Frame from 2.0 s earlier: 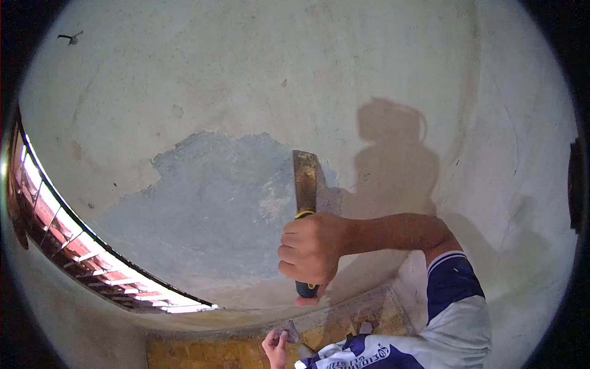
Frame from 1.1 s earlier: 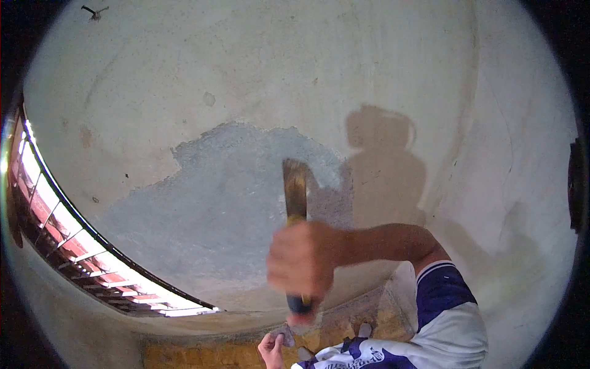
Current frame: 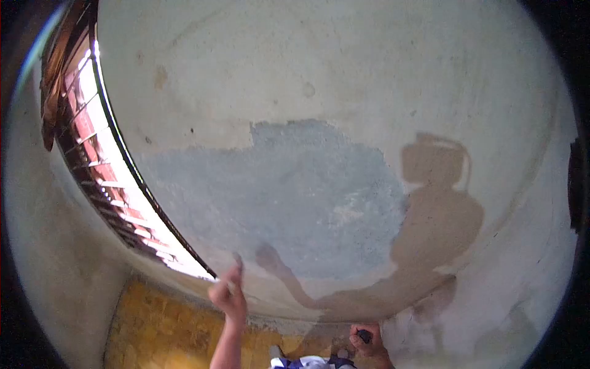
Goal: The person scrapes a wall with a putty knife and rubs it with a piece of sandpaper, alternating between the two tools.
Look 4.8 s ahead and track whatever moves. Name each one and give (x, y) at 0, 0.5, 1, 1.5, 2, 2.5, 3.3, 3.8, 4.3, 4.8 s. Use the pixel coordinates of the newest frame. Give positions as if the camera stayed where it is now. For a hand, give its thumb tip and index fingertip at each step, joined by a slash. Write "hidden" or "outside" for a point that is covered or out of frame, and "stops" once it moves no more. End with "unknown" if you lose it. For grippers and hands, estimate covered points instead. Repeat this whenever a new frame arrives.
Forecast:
putty knife with black and yellow handle: (364, 337) (396, 336) (432, 307) (336, 208) (329, 203) (309, 186) (301, 214) (288, 228) (295, 226) (342, 218)
folded piece of sandpaper: (235, 268) (418, 268) (316, 333) (278, 324) (269, 322) (258, 318) (241, 304) (246, 308) (244, 314) (255, 324)
left hand: (236, 275)/(238, 271) (406, 284)/(422, 276) (318, 337)/(316, 334) (280, 325)/(281, 322) (269, 324)/(269, 324) (256, 318)/(256, 314) (239, 307)/(240, 304) (242, 309)/(244, 304) (241, 314)/(241, 307) (253, 324)/(252, 318)
right hand: (349, 339)/(355, 341) (381, 339)/(386, 336) (448, 316)/(423, 310) (296, 318)/(318, 275) (279, 286)/(296, 258) (247, 281)/(282, 245) (257, 270)/(272, 243) (236, 303)/(264, 267) (243, 307)/(276, 277) (287, 313)/(315, 279)

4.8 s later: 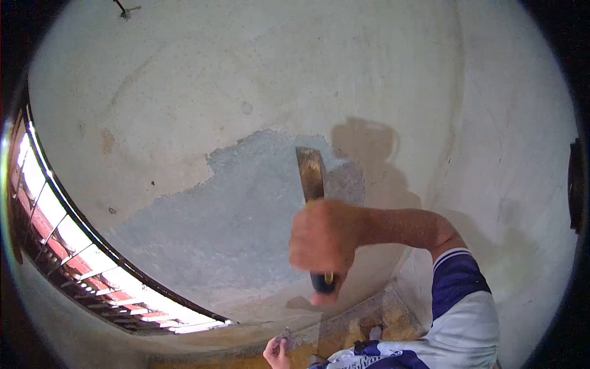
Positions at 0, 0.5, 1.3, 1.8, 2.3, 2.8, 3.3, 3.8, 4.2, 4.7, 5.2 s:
putty knife with black and yellow handle: (314, 199) (324, 192) (334, 164) (344, 248) (364, 320) (401, 326) (439, 308) (435, 294) (417, 285) (362, 229) (348, 216)
folded piece of sandpaper: (286, 339) (307, 341) (308, 342) (289, 348) (282, 321) (289, 237) (382, 229) (333, 171) (360, 334) (289, 343) (264, 329)
left hand: (284, 340)/(279, 336) (304, 339)/(298, 336) (306, 343)/(301, 340) (286, 346)/(281, 342) (297, 319)/(288, 314) (292, 237)/(288, 223) (379, 238)/(386, 226) (325, 196)/(330, 176) (368, 332)/(368, 325) (291, 340)/(288, 339) (264, 330)/(265, 328)
right hand: (313, 298)/(319, 257) (343, 282)/(332, 247) (345, 272)/(336, 227) (339, 322)/(341, 290) (356, 327)/(364, 315) (397, 331)/(408, 322) (440, 313)/(446, 303) (444, 292)/(449, 288) (428, 280)/(424, 285) (370, 249)/(374, 228) (351, 236)/(360, 214)

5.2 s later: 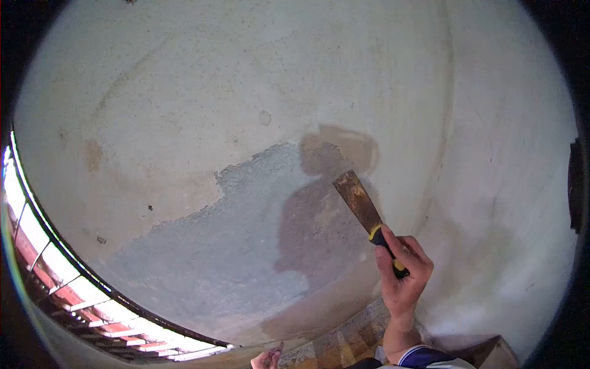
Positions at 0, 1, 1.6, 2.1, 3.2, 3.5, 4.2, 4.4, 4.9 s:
putty knife with black and yellow handle: (374, 229) (356, 235) (343, 205) (334, 203) (334, 185) (360, 220) (330, 208) (356, 245) (333, 213)
folded piece of sandpaper: (276, 351) (273, 352) (276, 354) (270, 358) (290, 355) (291, 355) (281, 340) (274, 343) (269, 347)
left hand: (277, 352)/(276, 350) (272, 356)/(272, 352) (277, 354)/(276, 352) (271, 359)/(269, 354) (293, 356)/(292, 351) (290, 356)/(291, 352) (287, 344)/(286, 341) (275, 343)/(275, 340) (271, 346)/(271, 343)
right hand: (377, 249)/(387, 226) (357, 256)/(365, 233) (348, 227)/(357, 197) (340, 222)/(343, 200) (337, 211)/(344, 179) (363, 255)/(369, 221) (332, 245)/(342, 214) (353, 271)/(363, 249) (339, 251)/(343, 227)

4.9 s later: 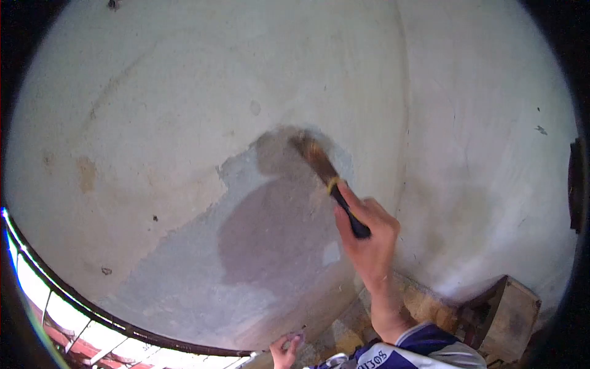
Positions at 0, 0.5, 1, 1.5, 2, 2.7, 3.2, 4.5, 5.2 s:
putty knife with black and yellow handle: (332, 183) (328, 185) (342, 201) (317, 183) (337, 196) (332, 177) (361, 192) (346, 176) (332, 175)
folded piece of sandpaper: (296, 339) (300, 337) (306, 342) (299, 340) (298, 344) (298, 343) (308, 336) (313, 336) (309, 340)
left hand: (297, 338)/(296, 335) (300, 336)/(299, 333) (308, 339)/(307, 342) (299, 338)/(298, 337) (298, 340)/(297, 342) (299, 344)/(298, 346) (308, 336)/(307, 336) (312, 334)/(312, 336) (310, 342)/(309, 342)
right hand: (345, 217)/(345, 192) (338, 207)/(340, 180) (343, 227)/(348, 197) (328, 213)/(328, 184) (345, 220)/(350, 193) (342, 207)/(343, 180) (369, 212)/(373, 186) (356, 199)/(359, 172) (336, 203)/(341, 177)

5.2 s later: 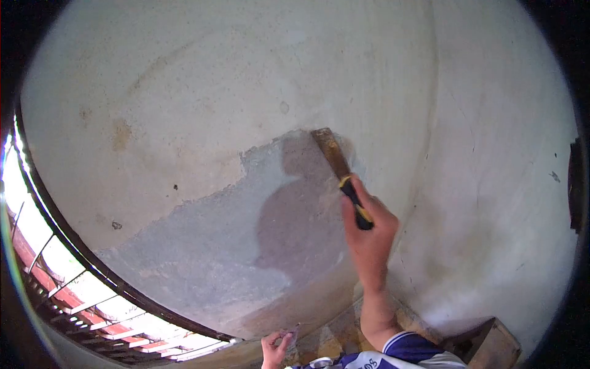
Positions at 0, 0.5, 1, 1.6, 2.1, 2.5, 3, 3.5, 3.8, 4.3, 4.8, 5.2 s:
putty knife with black and yellow handle: (345, 180) (344, 202) (330, 209) (324, 210) (337, 183) (359, 172) (334, 176) (358, 199) (360, 246) (386, 271) (391, 314) (372, 244)
folded piece of sandpaper: (290, 336) (281, 340) (277, 343) (274, 338) (277, 340) (287, 336) (295, 333) (311, 334) (308, 339) (329, 350) (348, 367) (352, 367)
left hand: (291, 338)/(291, 338) (283, 340)/(282, 340) (278, 342)/(278, 339) (276, 337)/(275, 336) (278, 340)/(277, 340) (285, 336)/(285, 335) (294, 332)/(293, 332) (311, 334)/(311, 334) (304, 336)/(291, 331) (324, 346)/(320, 346) (344, 364)/(337, 361) (346, 367)/(343, 366)
right hand: (344, 207)/(352, 184) (347, 223)/(356, 201) (337, 230)/(343, 209) (331, 226)/(336, 206) (346, 205)/(350, 187) (365, 193)/(371, 173) (343, 197)/(344, 176) (361, 224)/(368, 196) (372, 263)/(372, 250) (391, 278)/(398, 265) (381, 326)/(392, 313) (376, 323)/(380, 289)

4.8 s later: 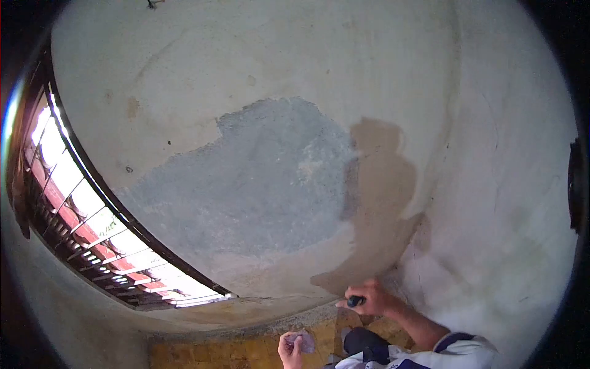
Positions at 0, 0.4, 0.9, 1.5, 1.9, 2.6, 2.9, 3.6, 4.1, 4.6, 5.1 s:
putty knife with black and yellow handle: (353, 301) (314, 212) (311, 157) (310, 189) (295, 273) (343, 250) (328, 237) (314, 250) (313, 249) (310, 222) (285, 160)
folded piece of sandpaper: (303, 342) (307, 344) (314, 319) (298, 337) (286, 351) (280, 328) (277, 315) (266, 308) (256, 304) (261, 306) (253, 305)
left hand: (301, 337)/(296, 332) (301, 341)/(298, 338) (306, 317)/(301, 315) (289, 334)/(284, 333) (280, 348)/(273, 346) (279, 321)/(274, 317) (276, 308)/(272, 305) (268, 303)/(263, 298) (259, 300)/(255, 294) (262, 303)/(260, 299) (254, 301)/(252, 297)
right hand: (339, 309)/(355, 300) (293, 291)/(308, 258) (298, 233)/(307, 201) (293, 258)/(299, 227) (325, 282)/(324, 266) (347, 266)/(352, 247) (335, 251)/(339, 234) (317, 267)/(324, 251) (316, 268)/(322, 252) (314, 245)/(318, 226) (292, 187)/(290, 163)

